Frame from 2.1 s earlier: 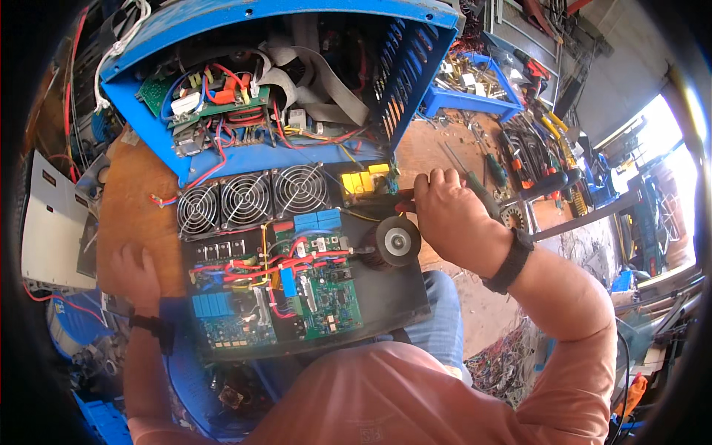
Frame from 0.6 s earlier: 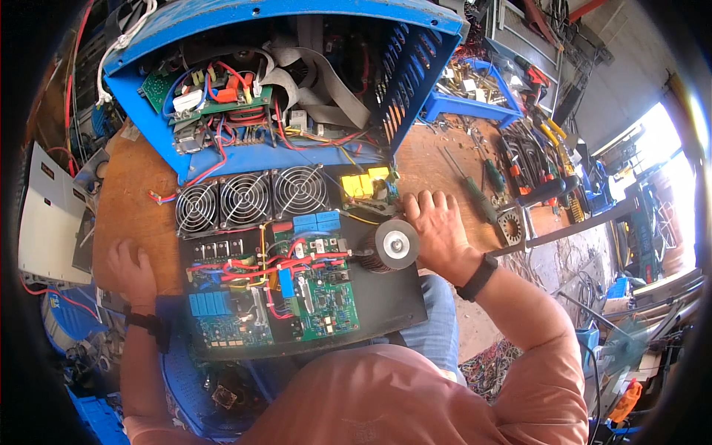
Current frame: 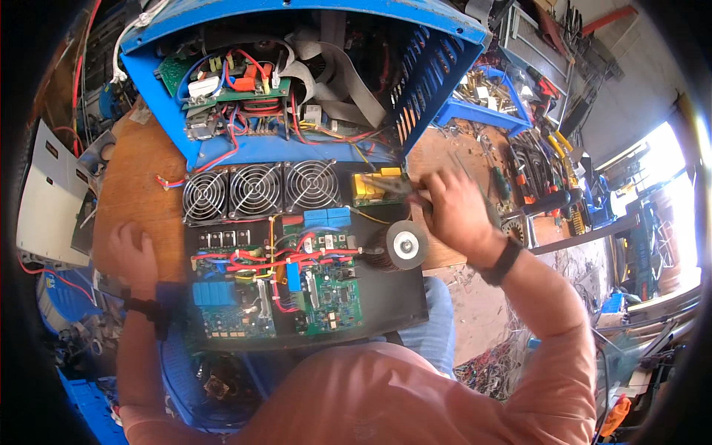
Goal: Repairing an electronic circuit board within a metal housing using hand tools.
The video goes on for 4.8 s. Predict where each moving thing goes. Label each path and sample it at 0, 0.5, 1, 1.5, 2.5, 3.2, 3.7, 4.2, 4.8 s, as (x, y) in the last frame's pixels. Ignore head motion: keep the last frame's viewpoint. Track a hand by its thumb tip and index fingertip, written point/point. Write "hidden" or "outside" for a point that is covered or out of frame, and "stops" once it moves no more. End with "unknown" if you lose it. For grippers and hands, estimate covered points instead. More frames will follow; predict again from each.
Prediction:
red and black needle-nose pliers: (400, 189) (404, 135) (439, 173) (448, 183) (447, 202) stops
dark green-handled screwdriver: (465, 171) (465, 171) (465, 171) (465, 171) (508, 164) (463, 131) (451, 128) (440, 129) (433, 128)
left hand: (140, 235)/(130, 225) (140, 233)/(129, 226) (139, 235)/(126, 223) (137, 235)/(126, 225) (134, 237)/(120, 226) (132, 247)/(119, 233) stops
right hand: (416, 196)/(421, 184) (411, 165)/(411, 157) (458, 197)/(455, 190) (444, 201)/(463, 190) (515, 187)/(522, 180) (464, 141)/(480, 130) (449, 129)/(471, 125) (451, 134)/(458, 114) (447, 133)/(448, 110)

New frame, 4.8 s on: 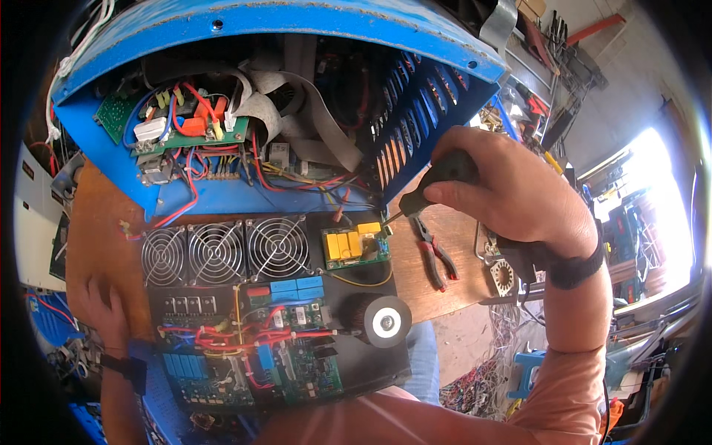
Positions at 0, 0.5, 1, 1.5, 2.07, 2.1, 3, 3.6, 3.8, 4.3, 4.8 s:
dark green-handled screwdriver: (425, 195) (426, 202) (433, 198) (433, 203) (430, 198) (430, 198) (423, 195) (420, 196) (420, 195) (449, 236) (446, 233)
right hand: (440, 194)/(442, 161) (450, 202)/(445, 167) (457, 199)/(453, 165) (458, 211)/(450, 173) (455, 202)/(448, 164) (455, 202)/(449, 164) (440, 176)/(454, 157) (442, 185)/(453, 160) (439, 193)/(448, 163) (466, 241)/(474, 209) (464, 239)/(472, 208)

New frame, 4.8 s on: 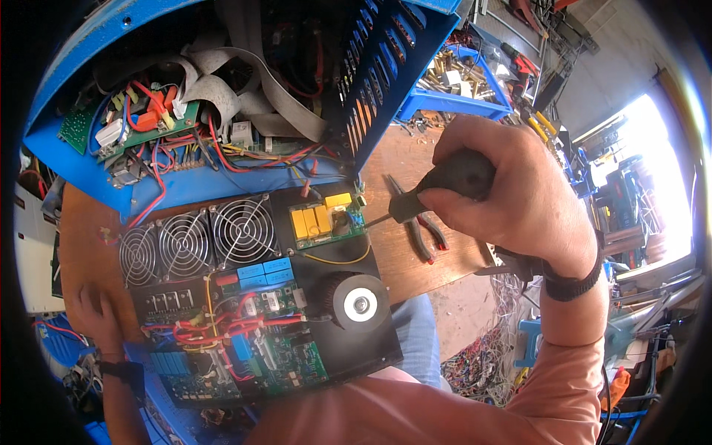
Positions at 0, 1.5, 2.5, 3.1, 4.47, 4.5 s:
dark green-handled screwdriver: (421, 199) (402, 215) (399, 202) (396, 203) (404, 207) (405, 194)
right hand: (440, 205)/(448, 168) (419, 221)/(413, 185) (419, 209)/(404, 146) (419, 205)/(393, 150) (406, 208)/(404, 156) (418, 192)/(412, 144)

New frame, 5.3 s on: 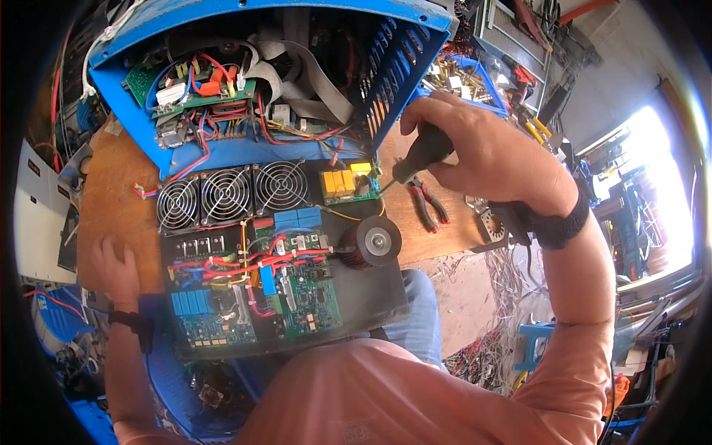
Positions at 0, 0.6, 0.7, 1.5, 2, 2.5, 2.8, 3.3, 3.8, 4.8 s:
dark green-handled screwdriver: (415, 159) (402, 159) (407, 155) (414, 153) (410, 151) (465, 135) (456, 172) (466, 175) stops
small metal screw: hidden hidden hidden hidden hidden hidden hidden (387, 193) (406, 156) (444, 83)
right hand: (427, 156)/(415, 119) (430, 156)/(417, 120) (442, 148)/(429, 115) (433, 153)/(430, 118) (430, 152)/(430, 121) (496, 142)/(493, 114) (461, 188)/(470, 172) (385, 197)/(389, 192) (378, 193)/(381, 191) (440, 88)/(440, 80)

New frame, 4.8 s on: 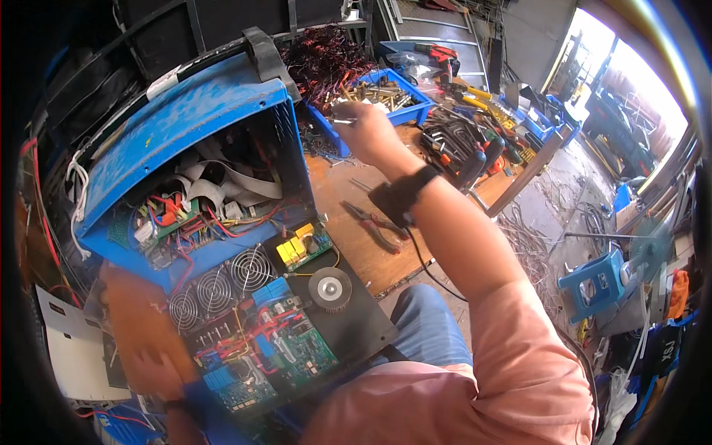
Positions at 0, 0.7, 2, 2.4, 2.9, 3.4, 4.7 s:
dark green-handled screwdriver: (365, 187) (390, 198) (244, 268) (240, 268) (241, 270) (240, 267) (205, 290)
right hand: (340, 128)/(339, 118) (410, 205)/(422, 195) (293, 244)/(296, 213) (290, 238)/(295, 208) (290, 241)/(296, 209) (289, 239)/(297, 208) (283, 234)/(273, 216)

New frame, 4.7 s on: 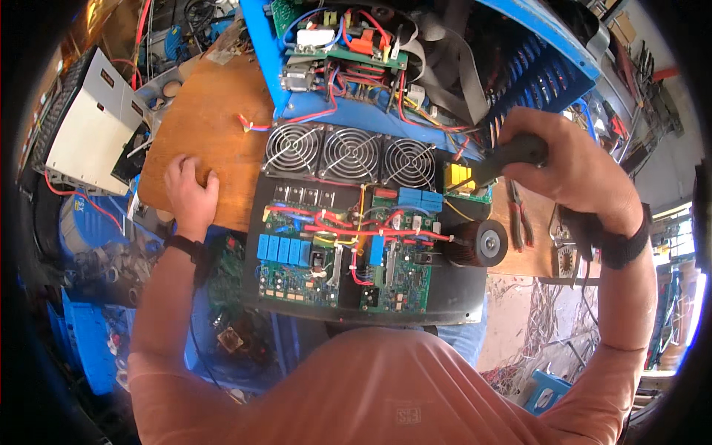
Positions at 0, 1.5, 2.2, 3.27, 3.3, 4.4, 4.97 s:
right hand: (516, 169)/(513, 144) (523, 140)/(520, 109) (531, 155)/(522, 114) (522, 156)/(520, 114) (524, 157)/(522, 114) (532, 148)/(530, 106) (532, 165)/(526, 123)

